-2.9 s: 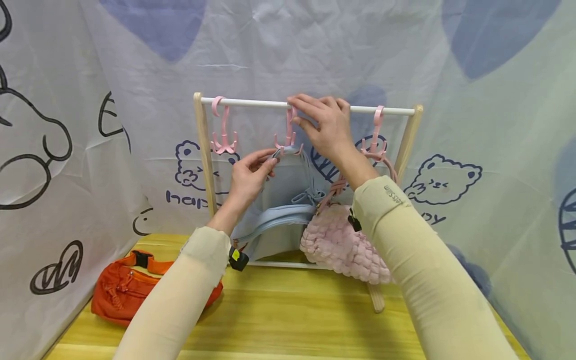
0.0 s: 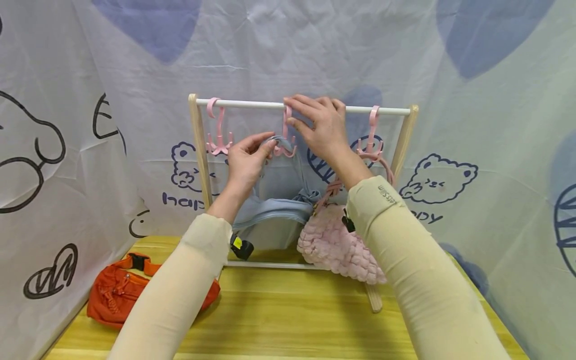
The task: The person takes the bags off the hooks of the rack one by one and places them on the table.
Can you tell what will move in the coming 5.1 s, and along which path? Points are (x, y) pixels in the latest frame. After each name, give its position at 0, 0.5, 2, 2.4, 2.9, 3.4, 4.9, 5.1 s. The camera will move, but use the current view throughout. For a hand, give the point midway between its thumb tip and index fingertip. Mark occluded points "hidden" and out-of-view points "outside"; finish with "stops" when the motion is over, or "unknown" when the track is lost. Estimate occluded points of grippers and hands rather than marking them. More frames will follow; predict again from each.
light blue handbag: (272, 224) (272, 222) (270, 224) (270, 227) (268, 230) (265, 234) (257, 252) (260, 256)
left hand: (273, 140) (276, 134) (279, 139) (275, 143) (268, 148) (259, 150) (237, 159) (237, 161)
right hand: (285, 114) (284, 114) (285, 113) (285, 113) (284, 113) (284, 113) (294, 122) (298, 129)

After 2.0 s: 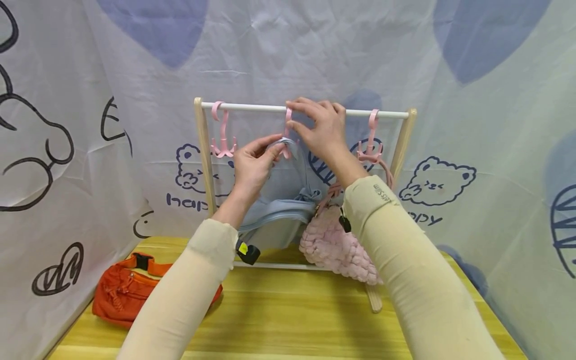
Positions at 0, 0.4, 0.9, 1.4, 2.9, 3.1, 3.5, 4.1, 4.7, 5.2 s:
light blue handbag: (272, 224) (272, 227) (269, 230) (267, 233) (259, 251) (262, 254) (265, 263) (266, 265) (275, 274) (286, 293)
left hand: (281, 141) (277, 145) (271, 150) (262, 152) (240, 161) (241, 163) (243, 167) (244, 170) (255, 178) (264, 189)
right hand: (287, 116) (287, 116) (286, 116) (286, 116) (296, 125) (300, 132) (315, 159) (315, 209) (311, 243) (318, 249)

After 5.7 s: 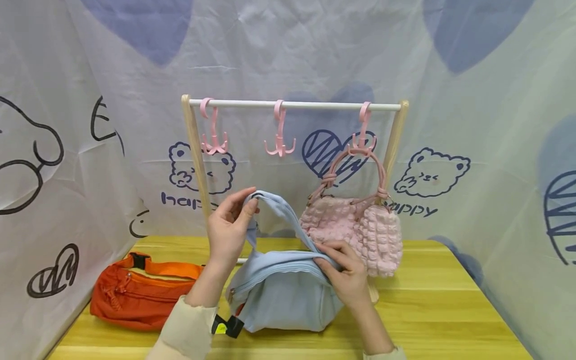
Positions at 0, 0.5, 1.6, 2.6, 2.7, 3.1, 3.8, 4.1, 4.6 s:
left hand: (255, 195) (258, 212) (267, 243) (253, 241) (252, 242) (252, 243) (255, 251) (254, 252) (254, 255)
right hand: (313, 248) (322, 245) (321, 245) (305, 245) (305, 247) (303, 251) (306, 259) stops

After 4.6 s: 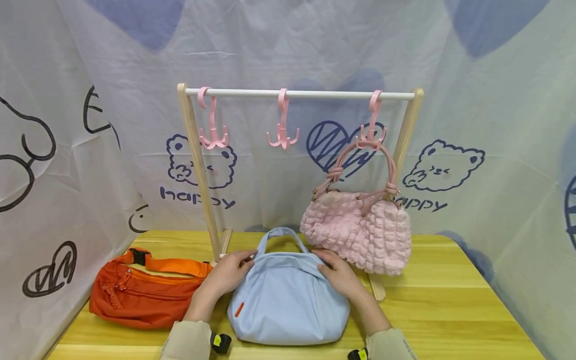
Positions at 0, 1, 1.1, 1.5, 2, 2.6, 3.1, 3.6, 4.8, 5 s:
light blue handbag: (288, 299) (289, 303) (289, 303) (289, 305) (304, 310) stops
right hand: (312, 253) (313, 252) (313, 251) (315, 248) (323, 236) (346, 215) (370, 182) (379, 144) (368, 107) (366, 106)

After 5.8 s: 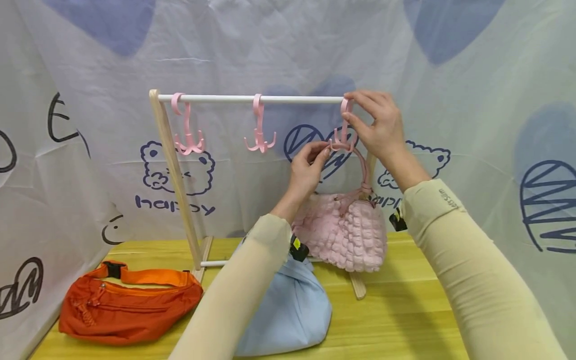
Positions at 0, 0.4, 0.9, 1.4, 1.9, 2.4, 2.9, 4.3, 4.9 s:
left hand: (324, 148) (325, 149) (325, 147) (324, 145) (324, 142) (324, 139) (323, 137) (325, 133) (325, 130)

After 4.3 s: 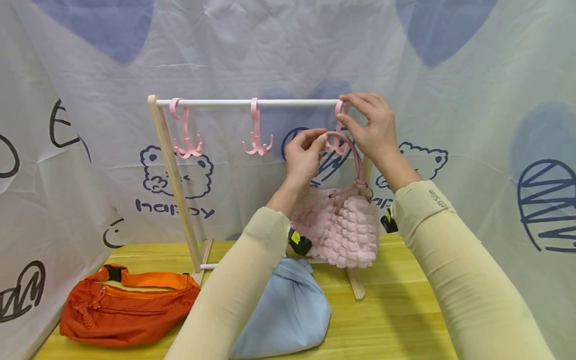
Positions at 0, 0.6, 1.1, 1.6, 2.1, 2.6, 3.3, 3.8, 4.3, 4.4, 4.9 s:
pink quilted handbag: (334, 227) (334, 225) (330, 226) (327, 233) (321, 241) (316, 245) (311, 249) (309, 249) (311, 256) stops
left hand: (322, 135) (322, 132) (320, 131) (317, 128) (311, 132) (304, 138) (292, 144) (290, 148) (289, 153) (290, 154) (290, 161)

